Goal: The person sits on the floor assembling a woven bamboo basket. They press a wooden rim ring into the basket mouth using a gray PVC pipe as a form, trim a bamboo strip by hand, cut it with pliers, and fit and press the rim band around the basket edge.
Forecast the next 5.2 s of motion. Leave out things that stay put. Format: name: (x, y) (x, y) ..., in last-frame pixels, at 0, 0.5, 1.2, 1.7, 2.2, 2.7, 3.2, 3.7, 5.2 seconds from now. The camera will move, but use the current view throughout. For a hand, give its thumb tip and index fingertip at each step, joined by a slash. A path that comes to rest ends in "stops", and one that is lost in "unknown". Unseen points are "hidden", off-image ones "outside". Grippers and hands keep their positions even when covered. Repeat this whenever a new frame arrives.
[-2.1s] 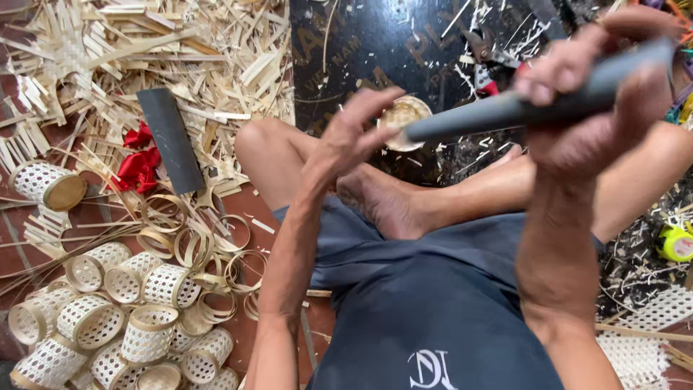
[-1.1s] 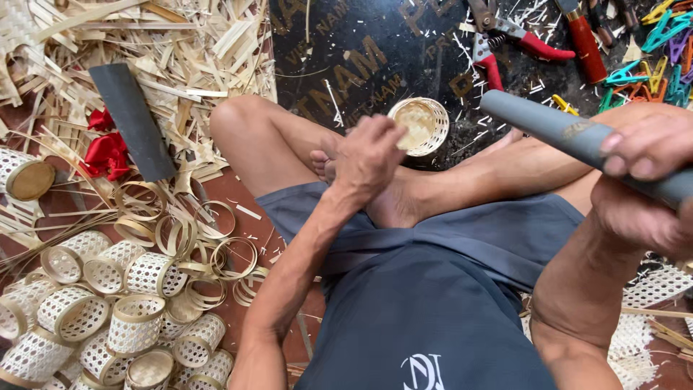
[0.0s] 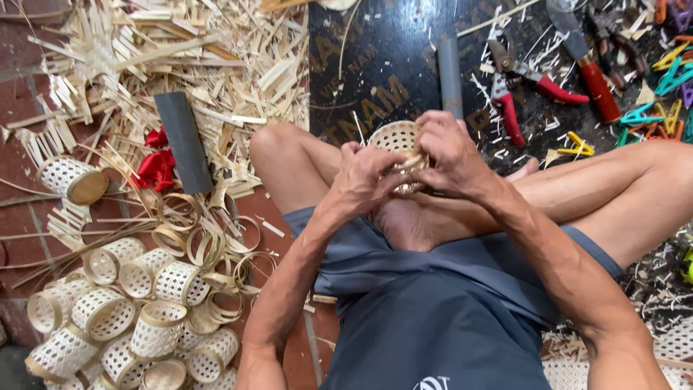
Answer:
long narrow gray PVC pipe: (452, 92) (452, 92) (452, 92) (452, 92) (452, 92) (469, 117) (447, 127) (443, 111) (434, 103)
small woven bamboo basket: (398, 152) (402, 168) (405, 180) (413, 188) (416, 190) (417, 127) (416, 124) (413, 120) (411, 120)
left hand: (404, 180)/(406, 164) (407, 201)/(404, 192) (390, 212)/(405, 201) (403, 226)/(412, 212) (397, 231)/(411, 217) (405, 158)/(407, 159) (407, 162)/(412, 155) (409, 158)/(413, 152) (407, 159)/(412, 147)
right hand: (411, 173)/(420, 154) (424, 190)/(431, 183) (427, 208)/(427, 200) (431, 219)/(433, 198) (416, 168)/(427, 167) (448, 91)/(479, 72) (438, 141)/(459, 111) (427, 120)/(442, 107) (412, 105)/(430, 81)

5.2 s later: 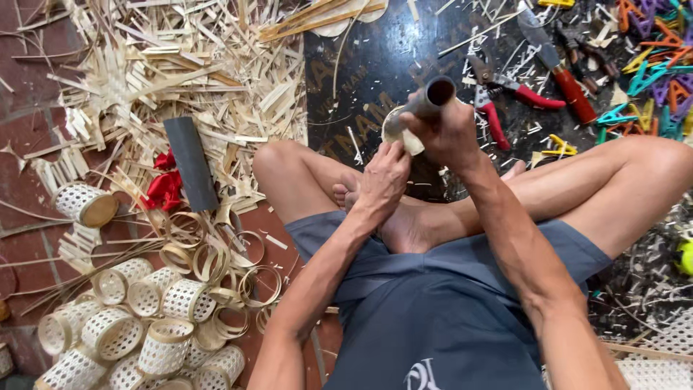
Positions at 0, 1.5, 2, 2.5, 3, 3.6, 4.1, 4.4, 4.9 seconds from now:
long narrow gray PVC pipe: (420, 106) (438, 127) (436, 109) (374, 110) (424, 127) (432, 123) (452, 148) (453, 139) (484, 150)
small woven bamboo basket: (404, 130) (403, 138) (419, 139) (388, 141) (407, 120) (434, 143) (435, 156) (436, 156) (426, 163)
left hand: (403, 167)/(406, 155) (396, 180)/(397, 170) (414, 179)/(413, 168) (389, 183)/(386, 174) (391, 137)/(382, 117) (413, 138)/(416, 131) (420, 144)/(423, 132) (419, 146)/(423, 133) (427, 142)/(420, 131)
right hand: (403, 115)/(418, 93) (410, 150)/(428, 118) (430, 154)/(443, 112) (394, 155)/(416, 110) (434, 162)/(462, 121) (439, 161)/(467, 114) (450, 177)/(472, 135) (446, 171)/(466, 125) (493, 180)/(511, 135)

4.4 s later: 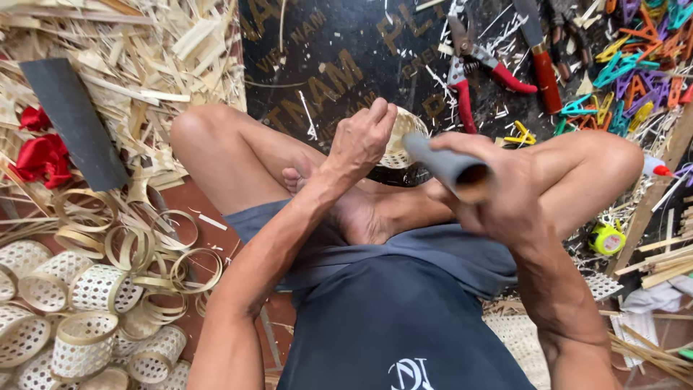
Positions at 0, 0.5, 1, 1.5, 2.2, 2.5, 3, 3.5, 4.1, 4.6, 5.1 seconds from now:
long narrow gray PVC pipe: (444, 164) (481, 188) (416, 166) (528, 220) (440, 182) (579, 122) (442, 6) outside (482, 12) stops
small woven bamboo basket: (401, 138) (388, 151) (396, 143) (395, 151) (402, 149) (334, 104) (323, 136) (329, 166) (369, 121) (379, 121) (381, 116)
left hand: (384, 123)/(389, 108) (394, 122)/(387, 107) (378, 127)/(378, 120) (381, 122)/(372, 112) (380, 125)/(376, 126) (327, 115)/(333, 112) (343, 131)/(350, 128) (339, 137)/(347, 131) (347, 99)/(342, 89) (359, 105)/(352, 106) (360, 123)/(353, 99)
right hand: (420, 180)/(452, 133) (474, 204)/(506, 160) (405, 180)/(421, 143) (525, 224)/(571, 181) (434, 183)/(469, 153) (533, 173)/(581, 159) (445, 96)/(424, 77) (450, 78)/(456, 60) (425, 96)/(419, 96) (401, 108)/(404, 104) (398, 123)/(404, 108)

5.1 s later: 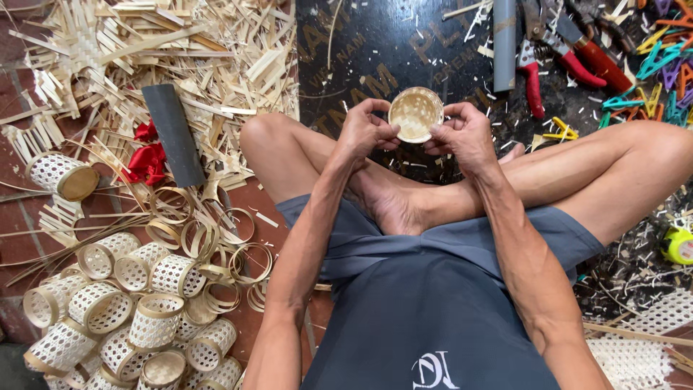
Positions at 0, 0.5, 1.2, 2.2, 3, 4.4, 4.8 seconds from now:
long narrow gray PVC pipe: (505, 32) (505, 32) (505, 32) (505, 32) (491, 9) (439, 185) (525, 164)
flat bamboo rim strip: hidden hidden hidden hidden outside (496, 167) (540, 174)
thin curved bamboo sliver: (334, 24) outside (360, 14) stops
left hand: (398, 127)/(391, 108) (352, 53)/(343, 56) (321, 56)/(319, 60) (307, 86)/(303, 82) outside (490, 185)/(461, 176) (488, 150)/(517, 166)
right hand: (434, 125)/(440, 113) (448, 122)/(446, 119) (493, 90)/(489, 87) outside outside (521, 177)/(510, 164) (620, 195)/(593, 180)

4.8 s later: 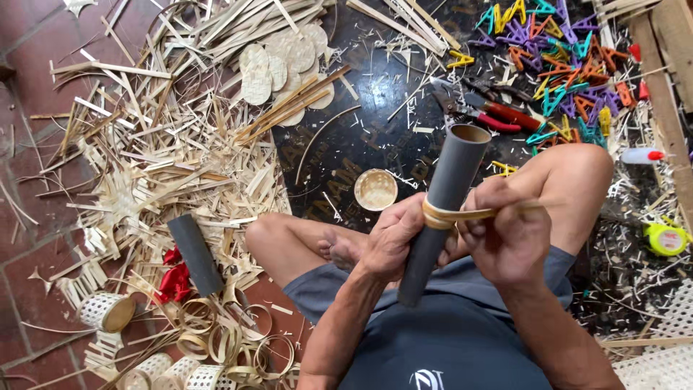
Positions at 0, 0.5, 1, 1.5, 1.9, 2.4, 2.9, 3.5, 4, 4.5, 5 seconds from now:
long narrow gray PVC pipe: (441, 211) (397, 229) (434, 226) (413, 252) (359, 300) (236, 246) (249, 220) stops
flat bamboo rim strip: (455, 216) (437, 212) (435, 227) (412, 251) (394, 270) (452, 233) (512, 220) (520, 221) (513, 225) (509, 232) (502, 231)
left hand: (413, 208)/(446, 213) (438, 223)/(443, 185) (419, 230)/(436, 223) (401, 239)/(426, 258) (349, 305)/(363, 294) (229, 229)/(230, 235) (355, 193)/(351, 187) (349, 192)/(354, 187) (346, 195)/(344, 188) (367, 185)/(368, 179) (374, 185)/(382, 173)
right hand: (507, 217)/(488, 211) (453, 227)/(434, 205) (456, 231)/(466, 178) (418, 252)/(416, 207) (386, 248)/(377, 235) (498, 192)/(476, 186) (600, 199)/(575, 205) (601, 192)/(580, 199) (590, 189)/(569, 198) (580, 188)/(558, 194) (580, 198)/(556, 203)

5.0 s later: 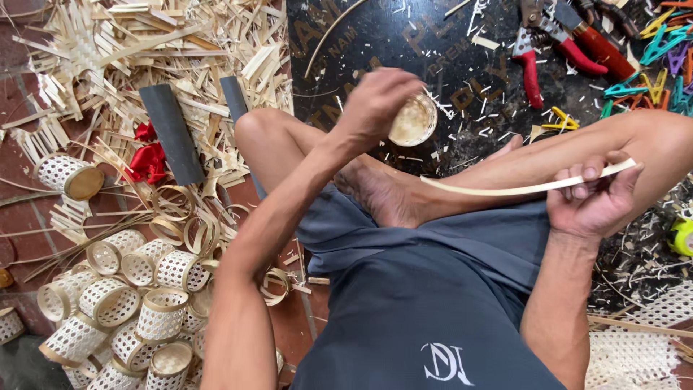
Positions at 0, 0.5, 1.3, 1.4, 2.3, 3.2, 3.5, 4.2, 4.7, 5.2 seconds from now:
flat bamboo rim strip: (528, 190) (519, 159) (465, 144) (466, 143) (414, 90) (413, 90) (415, 90) (411, 92) stops
left hand: (404, 99)/(419, 86) (382, 136)/(391, 128) (342, 150)/(353, 136) (370, 142)/(376, 137) (401, 148)/(406, 141) (388, 148)/(391, 145) (392, 148)/(393, 145) (384, 145)/(400, 138) (399, 147)/(393, 141) (400, 145)/(398, 139)
right hand: (640, 174)/(608, 173) (631, 135)/(601, 135) (591, 103)/(557, 103) (559, 129)/(528, 129) (419, 158)/(424, 149) (419, 138)/(419, 137) (412, 135)/(412, 135) (421, 144)/(418, 134) (423, 141)/(422, 136) (425, 137)/(422, 129)

